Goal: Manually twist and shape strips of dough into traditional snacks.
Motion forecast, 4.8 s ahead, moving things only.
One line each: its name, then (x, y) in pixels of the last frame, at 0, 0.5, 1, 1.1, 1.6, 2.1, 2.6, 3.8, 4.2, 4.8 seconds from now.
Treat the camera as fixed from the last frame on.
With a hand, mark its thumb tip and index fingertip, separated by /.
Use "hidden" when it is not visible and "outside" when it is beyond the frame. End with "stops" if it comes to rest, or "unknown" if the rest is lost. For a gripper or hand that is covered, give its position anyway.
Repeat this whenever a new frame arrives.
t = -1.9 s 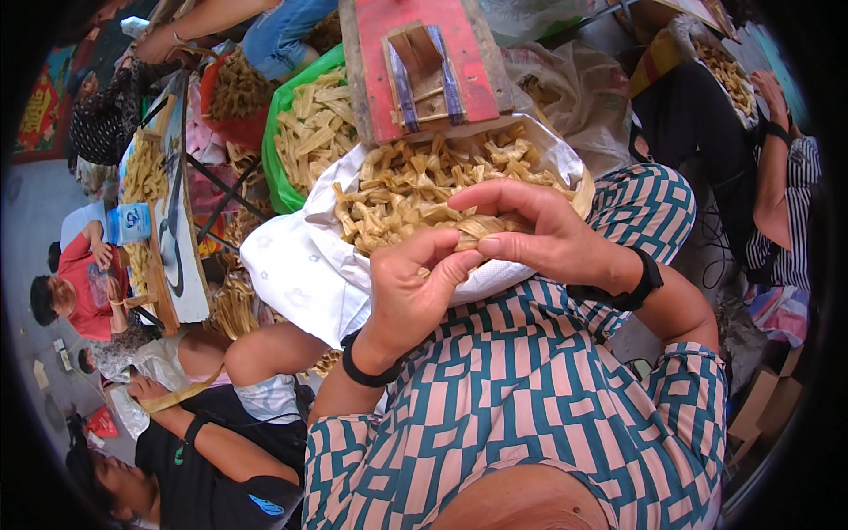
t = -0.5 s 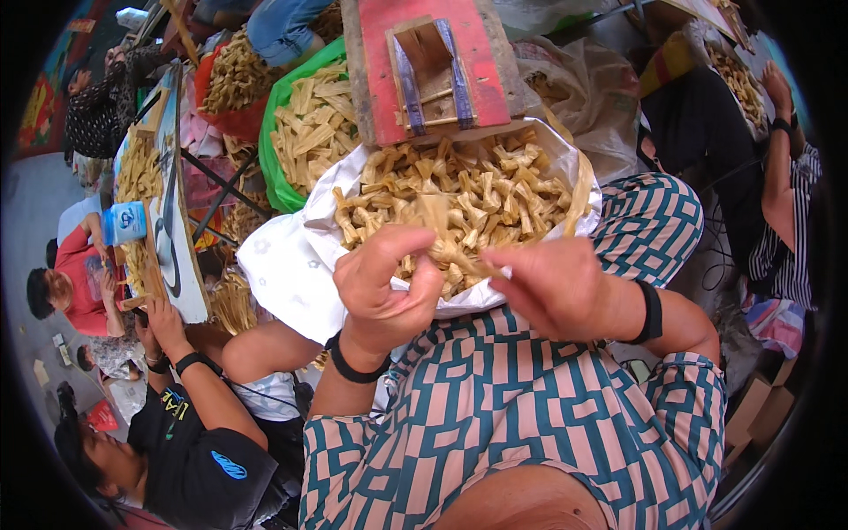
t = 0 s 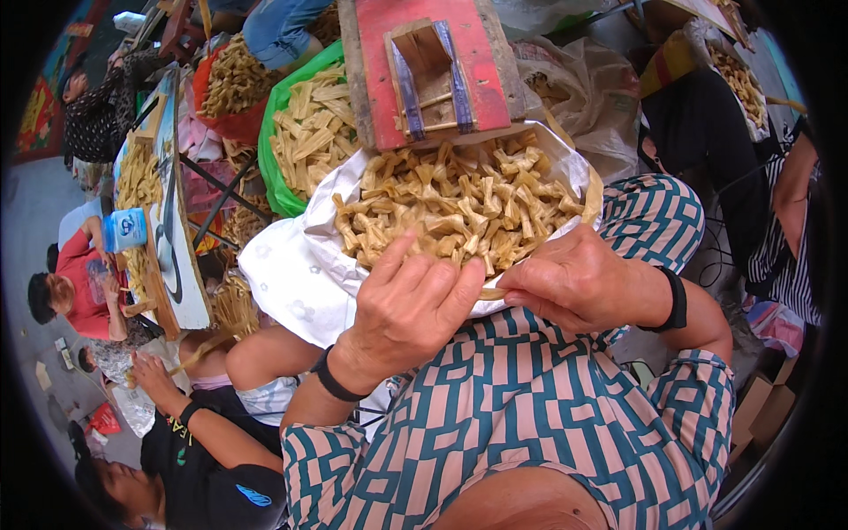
long pale yellow dough strip: (492, 293) (455, 91) (487, 105) (467, 168) (470, 289) (476, 288) (488, 282) (450, 232) (494, 267) (444, 82)
left hand: (467, 296)/(474, 262) (415, 109)/(412, 102) (402, 131)/(405, 121) (409, 153)/(424, 141) (345, 374)/(384, 383) (477, 328)/(473, 318) (471, 289)/(464, 273) (407, 246)/(398, 202) (460, 265)/(459, 252) (402, 93)/(401, 88)
right hand: (514, 296)/(521, 290) (495, 98)/(506, 94) (517, 104)/(514, 97) (504, 149)/(496, 135) (550, 238)/(552, 228) (512, 330)/(477, 320) (522, 278)/(508, 278) (519, 242)/(516, 234) (540, 262)/(539, 256) (481, 82)/(487, 75)

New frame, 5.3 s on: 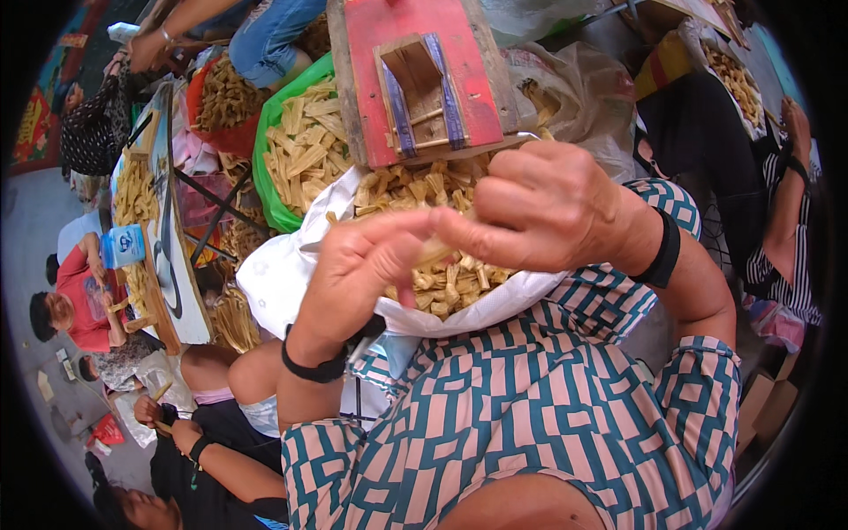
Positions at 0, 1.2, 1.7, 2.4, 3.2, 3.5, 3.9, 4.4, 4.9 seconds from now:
long pale yellow dough strip: (435, 246) (501, 333) (486, 278) (464, 265) (468, 206) (436, 92) (463, 171) (408, 308) (471, 297)
left hand: (409, 227)/(435, 217) (486, 364)/(487, 363) (480, 316)/(473, 305) (408, 267)/(414, 268) (436, 217)/(434, 212) (396, 103)/(401, 103) (388, 169)/(397, 164) (342, 374)/(386, 357) (461, 329)/(466, 323)
right hand: (480, 222)/(463, 201) (516, 346)/(504, 347) (493, 297)/(475, 239) (513, 268)/(513, 258) (514, 202)/(516, 197) (477, 85)/(475, 81) (503, 149)/(493, 137) (511, 254)/(529, 246) (478, 315)/(476, 315)

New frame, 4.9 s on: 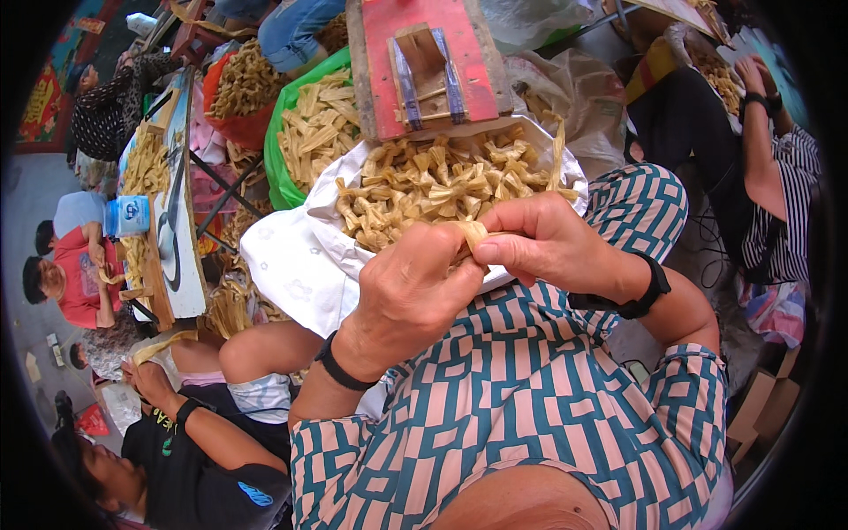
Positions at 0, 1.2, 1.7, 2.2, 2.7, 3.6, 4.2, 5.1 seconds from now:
long pale yellow dough strip: (470, 236) (448, 216) (483, 225) (457, 117) (485, 96) (453, 230) (476, 243) (448, 218)
left hand: (460, 273)/(466, 263) (393, 206)/(394, 213) (459, 252)/(459, 221) (424, 127)/(426, 110) (398, 113)/(398, 104) (470, 305)/(453, 273) (462, 252)/(471, 230) (406, 223)/(406, 223)
right hand: (477, 246)/(475, 252) (498, 220)/(474, 178) (505, 237)/(497, 218) (497, 119)/(498, 114) (505, 95)/(506, 92) (491, 272)/(471, 266) (505, 230)/(503, 237) (496, 221)/(472, 179)

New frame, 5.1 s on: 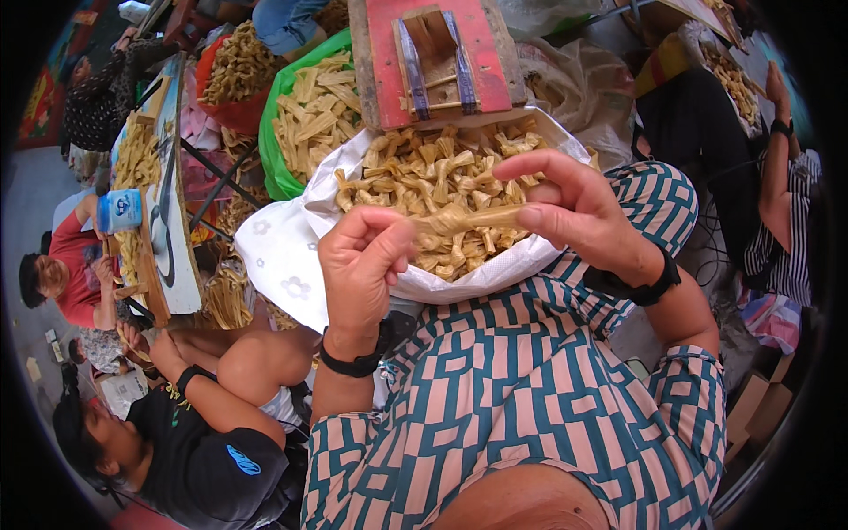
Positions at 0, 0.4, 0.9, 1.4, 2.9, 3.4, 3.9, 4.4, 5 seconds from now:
long pale yellow dough strip: (460, 220) (477, 232) (482, 170) (486, 40) (497, 264) (462, 228) (441, 226) (482, 232) (471, 98)
left hand: (412, 224)/(412, 224) (440, 238)/(439, 206) (441, 177)/(444, 168) (416, 81)/(413, 80) (466, 292)/(475, 280) (475, 266)/(457, 247) (394, 217)/(398, 223) (405, 214)/(402, 191) (428, 109)/(428, 100)
right hand: (513, 226)/(486, 177) (510, 245)/(516, 239) (522, 175)/(526, 171) (505, 54)/(511, 54) (515, 266)/(515, 272) (479, 235)/(455, 186) (506, 227)/(476, 181) (522, 235)/(526, 231) (518, 104)/(518, 96)

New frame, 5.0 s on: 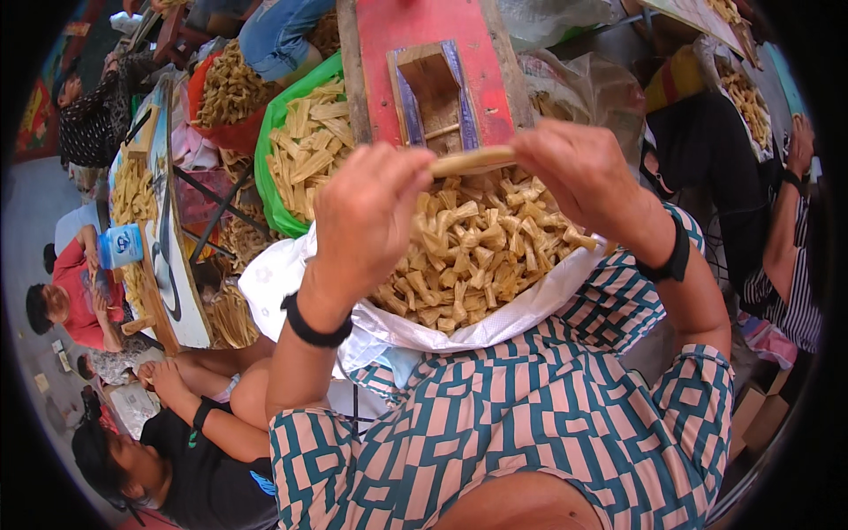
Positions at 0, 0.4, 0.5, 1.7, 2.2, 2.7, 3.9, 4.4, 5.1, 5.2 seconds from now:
long pale yellow dough strip: (472, 160) (481, 83) (500, 84) (466, 317) (464, 307) (457, 324) (479, 246) (453, 101) (443, 328) (421, 364)
small knotted dough piece: hidden (391, 112) (396, 133) hidden hidden hidden hidden hidden hidden hidden
left hand: (426, 175)/(426, 163) (382, 121)/(382, 118) (390, 147)/(392, 139) (464, 350)/(470, 343) (441, 344)/(436, 339) (441, 327)/(441, 319) (448, 255)/(442, 243) (408, 122)/(407, 115) (397, 378)/(425, 378) (367, 424)/(411, 419)
right hand: (523, 165)/(523, 157) (502, 92)/(506, 89) (518, 98)/(518, 93) (474, 328)/(475, 337) (470, 311)/(458, 288) (471, 324)/(446, 282) (519, 245)/(521, 237) (501, 101)/(494, 94) (506, 278)/(499, 269) (490, 316)/(484, 306)

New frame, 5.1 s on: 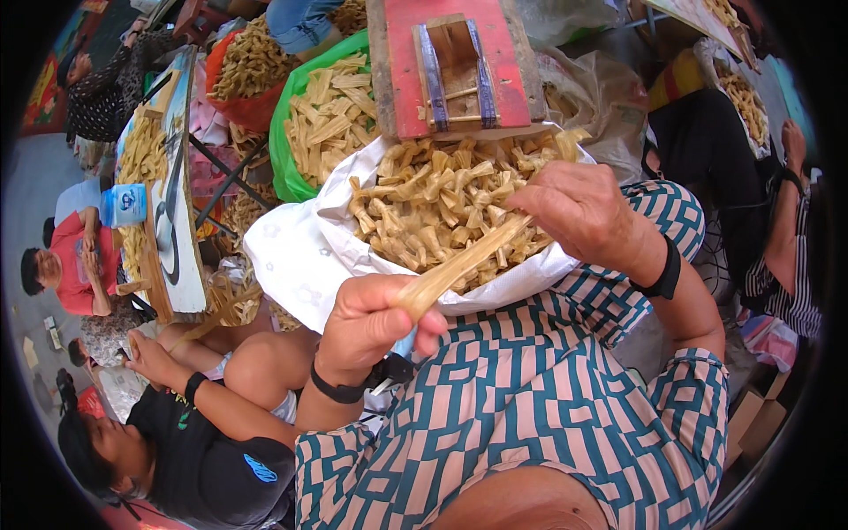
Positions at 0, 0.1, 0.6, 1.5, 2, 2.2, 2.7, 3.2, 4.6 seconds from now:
long pale yellow dough strip: (461, 265) (439, 298) (468, 264) (476, 233) (468, 271) (470, 270) (513, 246) (505, 210) (434, 266)
left hand: (413, 313)/(441, 318) (380, 354)/(428, 355) (461, 302)/(465, 291) (469, 267)/(463, 253) (450, 270)/(446, 273) (416, 257)/(414, 261) (489, 261)/(492, 225) (471, 206)/(476, 190) (351, 325)/(404, 330)
right hand: (522, 224)/(516, 210) (506, 261)/(501, 248) (491, 280)/(480, 287) (486, 237)/(466, 198) (486, 265)/(459, 208) (518, 265)/(490, 212) (544, 249)/(539, 235) (533, 214)/(542, 209) (507, 240)/(503, 224)

